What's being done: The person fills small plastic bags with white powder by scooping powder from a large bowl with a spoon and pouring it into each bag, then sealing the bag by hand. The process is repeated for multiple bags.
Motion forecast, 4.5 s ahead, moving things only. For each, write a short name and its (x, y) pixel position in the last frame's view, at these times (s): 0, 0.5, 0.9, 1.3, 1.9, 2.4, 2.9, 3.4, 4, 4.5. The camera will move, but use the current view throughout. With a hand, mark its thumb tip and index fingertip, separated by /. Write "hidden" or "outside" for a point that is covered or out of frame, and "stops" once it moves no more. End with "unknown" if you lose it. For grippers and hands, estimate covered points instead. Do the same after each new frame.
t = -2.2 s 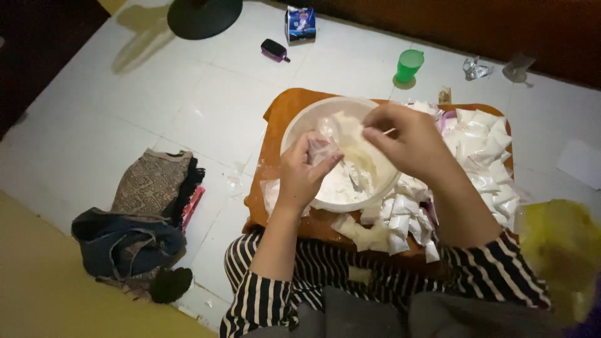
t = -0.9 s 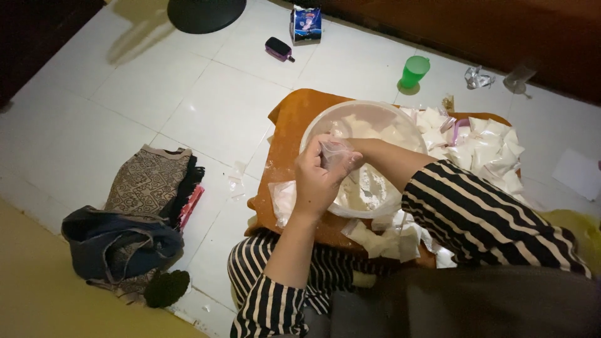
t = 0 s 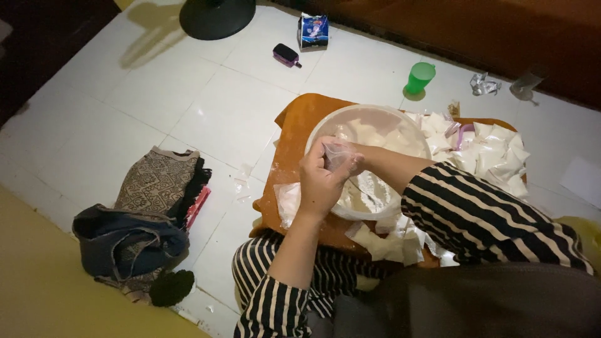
long metal spoon: (358, 189) (373, 165) (389, 139) (369, 154) (385, 134) (443, 111) (429, 119) (396, 154) (388, 165) (410, 152)
small clear plastic bag: (338, 156) (338, 150) (342, 151) (341, 152) (343, 150) (355, 156) (357, 156) (354, 159) stops
left hand: (366, 155)/(347, 153) (370, 149)/(351, 151) (370, 150)/(349, 147) (371, 151)/(351, 151) (371, 150)/(350, 149) (378, 163)/(356, 157) (379, 164)/(358, 161) (384, 167)/(357, 154) (379, 165)/(357, 148) (376, 164)/(358, 144)
right hand: (328, 171)/(323, 164) (343, 134)/(343, 131) (400, 122)/(398, 129) (373, 149)/(372, 141) (404, 123)/(402, 116) (489, 94)/(493, 88) (475, 103)/(476, 91) (417, 150)/(423, 157) (405, 170)/(405, 172) (434, 147)/(444, 163)

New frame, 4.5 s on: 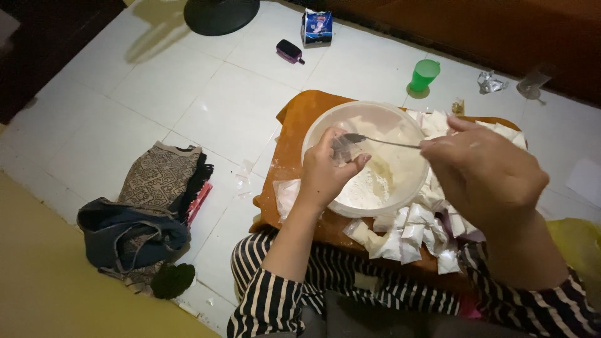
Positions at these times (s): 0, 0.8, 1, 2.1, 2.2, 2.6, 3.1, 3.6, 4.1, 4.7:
long metal spoon: (398, 145) (386, 135) (375, 138) (428, 112) (439, 106) (435, 111) (396, 141) (388, 153) (418, 121) (382, 154)
left hand: (368, 158)/(350, 138) (359, 140)/(348, 139) (360, 142)/(349, 142) (368, 156)/(352, 149) (368, 156)/(352, 152) (371, 160)/(355, 158) (373, 163)/(354, 158) (369, 156)/(354, 147) (356, 144)/(345, 139) (367, 150)/(351, 142)
right hand: (422, 139)/(431, 156) (404, 122)/(399, 120) (388, 128)/(384, 131) (475, 98)/(471, 94) (489, 91)/(488, 84) (480, 92)/(480, 83) (409, 138)/(421, 125) (406, 152)/(402, 160) (438, 110)/(439, 104) (381, 146)/(381, 140)

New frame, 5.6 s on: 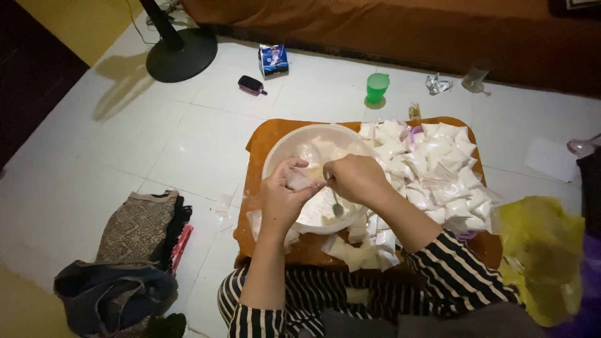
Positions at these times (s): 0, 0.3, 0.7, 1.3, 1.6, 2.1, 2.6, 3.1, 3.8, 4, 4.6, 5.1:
long metal spoon: (334, 194) (335, 191) (327, 181) (331, 200) (323, 192) (357, 142) (377, 128) (373, 128) (357, 141) (347, 149) (320, 177) (323, 174)
right hand: (332, 183)/(336, 181) (333, 180)/(337, 179) (330, 175)/(330, 175) (335, 187)/(334, 187) (328, 172)/(330, 175) (381, 118)/(378, 120) (411, 104)/(405, 104) (410, 104)/(403, 103) (388, 115)/(382, 115) (372, 123)/(368, 123) (330, 168)/(328, 174) (334, 164)/(333, 166)

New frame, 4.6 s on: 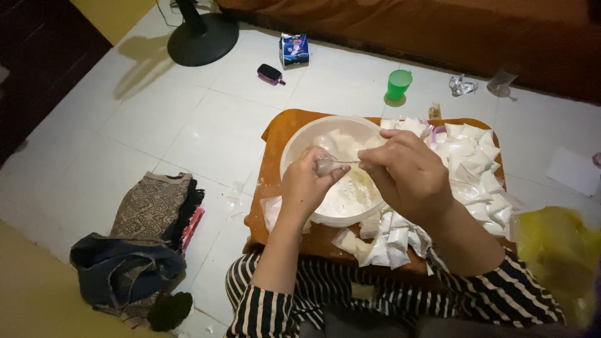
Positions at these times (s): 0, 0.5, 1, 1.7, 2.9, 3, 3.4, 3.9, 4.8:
long metal spoon: (351, 162) (355, 160) (360, 159) (362, 154) (410, 129) (418, 123) (358, 148) (343, 162) (380, 134)
small clear plastic bag: (325, 165) (321, 164) (320, 164) (318, 162) (316, 160) (308, 156) (302, 157) (306, 157) (314, 160)
left hand: (348, 170)/(331, 162) (346, 169)/(325, 158) (345, 164)/(323, 155) (338, 157)/(310, 131) (333, 158)/(322, 155) (323, 154)/(316, 151) (321, 153)/(315, 149) (328, 155)/(319, 153) (338, 158)/(323, 157)
right hand: (363, 154)/(361, 160) (367, 150)/(365, 152) (374, 151)/(371, 151) (379, 147)/(378, 147) (453, 125)/(454, 120) (457, 113)/(459, 108) (365, 141)/(363, 135) (351, 153)/(348, 151) (409, 119)/(405, 115)

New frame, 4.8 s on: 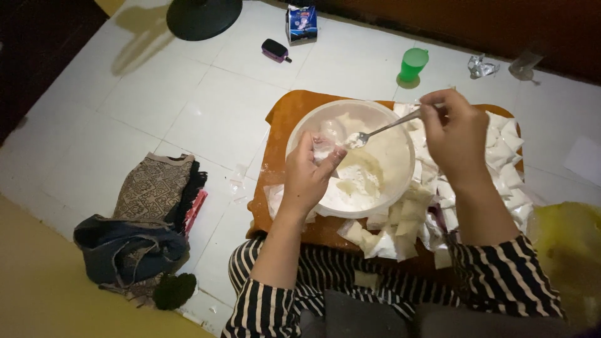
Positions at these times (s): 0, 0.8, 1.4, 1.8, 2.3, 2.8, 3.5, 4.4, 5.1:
long metal spoon: (394, 123) (413, 118) (412, 114) (387, 132) (364, 155) (411, 124) (361, 143) (354, 146) (412, 115)
small clear plastic bag: (323, 150) (330, 152) (335, 155) (340, 155) (334, 154) (329, 149) (327, 152) (322, 152) (336, 152)
left hand: (349, 149)/(332, 147) (353, 153)/(332, 152) (359, 161)/(334, 157) (359, 162)/(334, 154) (356, 160)/(337, 151) (348, 150)/(333, 143) (347, 154)/(333, 151) (348, 151)/(330, 147) (355, 159)/(332, 155)
right hand: (428, 107)/(423, 102) (454, 104)/(452, 100) (462, 94)/(462, 85) (430, 106)/(428, 104) (385, 149)/(372, 147) (452, 120)/(436, 120) (368, 136)/(364, 130) (372, 130)/(366, 128) (458, 97)/(456, 90)

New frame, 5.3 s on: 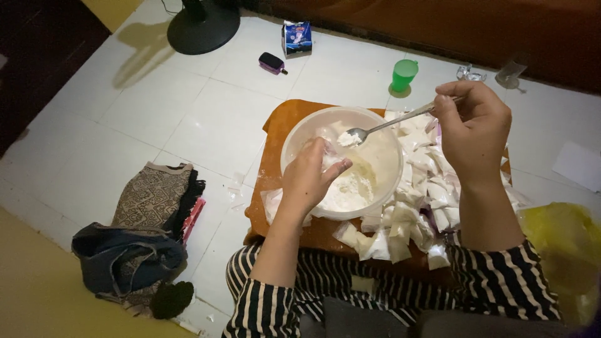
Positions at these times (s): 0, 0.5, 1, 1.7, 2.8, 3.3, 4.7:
long metal spoon: (400, 119) (374, 139) (356, 152) (407, 122) (357, 150) (351, 164) (369, 126)
small clear plastic bag: (331, 156) (333, 157) (331, 155) (326, 154) (322, 164) (321, 160) (314, 156)
left hand: (349, 161)/(327, 159) (351, 164)/(330, 156) (347, 160)/(331, 153) (343, 155)/(329, 151) (353, 160)/(341, 162) (350, 164)/(330, 165) (345, 156)/(326, 157)
right hand: (442, 100)/(441, 91) (392, 123)/(396, 109) (368, 146)/(363, 145) (437, 115)/(437, 115) (358, 140)/(356, 139) (355, 154)/(353, 149) (406, 112)/(404, 106)

